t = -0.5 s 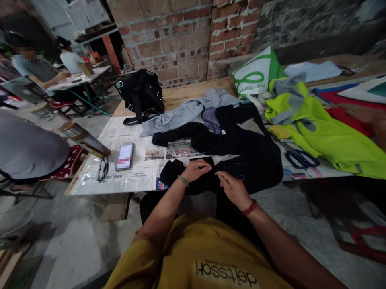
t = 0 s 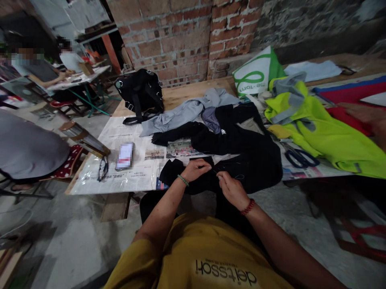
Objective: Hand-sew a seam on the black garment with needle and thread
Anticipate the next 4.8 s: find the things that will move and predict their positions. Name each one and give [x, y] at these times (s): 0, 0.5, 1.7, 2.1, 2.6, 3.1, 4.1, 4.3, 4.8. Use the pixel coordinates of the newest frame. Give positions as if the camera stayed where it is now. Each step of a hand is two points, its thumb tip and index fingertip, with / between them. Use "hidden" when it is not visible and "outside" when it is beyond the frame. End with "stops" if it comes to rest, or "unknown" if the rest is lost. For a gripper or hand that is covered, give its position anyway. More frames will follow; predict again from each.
left hand: [211, 167]/[212, 169] [211, 167]/[212, 169] [211, 169]/[211, 168] [212, 170]/[212, 170] [205, 164]/[208, 159] [211, 169]/[211, 164] stops

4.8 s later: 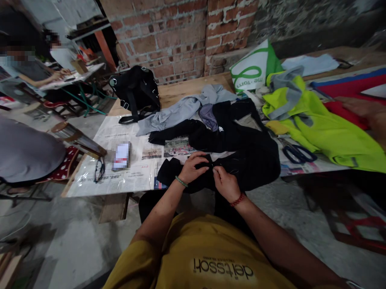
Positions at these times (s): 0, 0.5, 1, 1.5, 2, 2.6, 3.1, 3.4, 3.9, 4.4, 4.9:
sewing needle with thread: [212, 167] [212, 166] [212, 167] [211, 166] [212, 166] [210, 167] [210, 167] [211, 167] [211, 167] [211, 168] [228, 157]
right hand: [215, 171]/[212, 170] [214, 171]/[213, 170] [214, 171]/[213, 171] [213, 170]/[212, 170] [214, 169]/[211, 169] [212, 170]/[208, 169] [212, 170]/[209, 170] [213, 170]/[210, 170] [213, 171]/[211, 170] [213, 169]/[211, 172] [229, 160]/[225, 155]

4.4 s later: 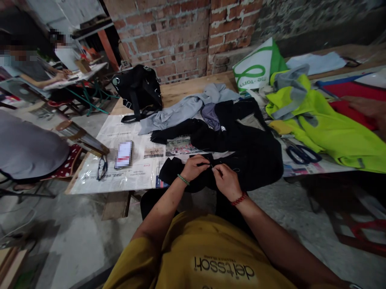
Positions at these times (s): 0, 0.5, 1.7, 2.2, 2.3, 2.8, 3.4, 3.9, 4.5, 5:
sewing needle with thread: [212, 167] [230, 156] [211, 157] [212, 157] [212, 157] [212, 158] [211, 160] [212, 160] [212, 159] [210, 158]
right hand: [214, 168]/[213, 171] [231, 160]/[227, 155] [212, 157]/[213, 157] [213, 156]/[214, 156] [212, 156]/[214, 156] [213, 155]/[214, 156] [211, 155]/[214, 157] [212, 154]/[215, 157] [213, 158]/[213, 152] [209, 157]/[210, 157]

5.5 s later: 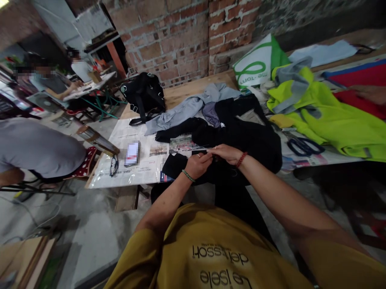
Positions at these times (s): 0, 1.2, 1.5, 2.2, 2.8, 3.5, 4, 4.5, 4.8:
black garment: [247, 143] [245, 139] [245, 135] [238, 153] [242, 142] [235, 143] [235, 135] stops
sewing needle with thread: [208, 152] [208, 153] [211, 146] [216, 136] [220, 145] [243, 141] [240, 141] [239, 147] [240, 147]
left hand: [210, 160]/[212, 160] [208, 158]/[209, 159] [210, 162]/[210, 163] [208, 160]/[208, 161] [208, 160]/[208, 160] [183, 157]/[183, 157] [171, 159]/[174, 161] [171, 166]/[178, 159] [203, 163]/[204, 157]
right hand: [206, 152]/[209, 155] [206, 152]/[209, 151] [208, 142]/[212, 141] [220, 132]/[214, 134] [223, 140]/[220, 141] [244, 136]/[244, 134] [245, 142]/[244, 140] [241, 151]/[241, 149] [243, 151]/[242, 149]

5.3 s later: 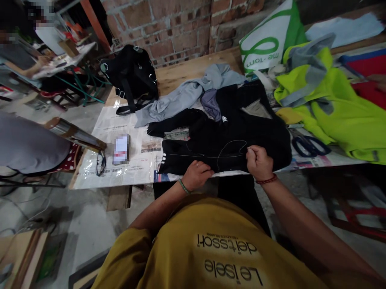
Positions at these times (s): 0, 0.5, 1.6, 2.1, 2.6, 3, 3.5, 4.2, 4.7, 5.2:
sewing needle with thread: [244, 148] [223, 152] [215, 167] [212, 166] [211, 161] [214, 162] [212, 163] [213, 163] stops
right hand: [249, 151]/[247, 148] [231, 154]/[225, 153] [221, 164]/[213, 167] [210, 160]/[210, 160] [210, 157]/[211, 159] [213, 156]/[215, 160] stops

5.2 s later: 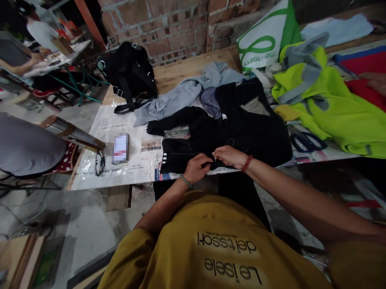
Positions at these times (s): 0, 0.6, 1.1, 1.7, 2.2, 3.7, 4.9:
sewing needle with thread: [213, 157] [211, 159] [224, 144] [212, 161] [211, 160] [214, 160] [211, 162]
right hand: [211, 154]/[216, 158] [210, 158]/[215, 162] [225, 149]/[222, 145] [214, 163]/[212, 162] [214, 164]/[211, 163] [217, 161]/[215, 161] [217, 163]/[213, 166]

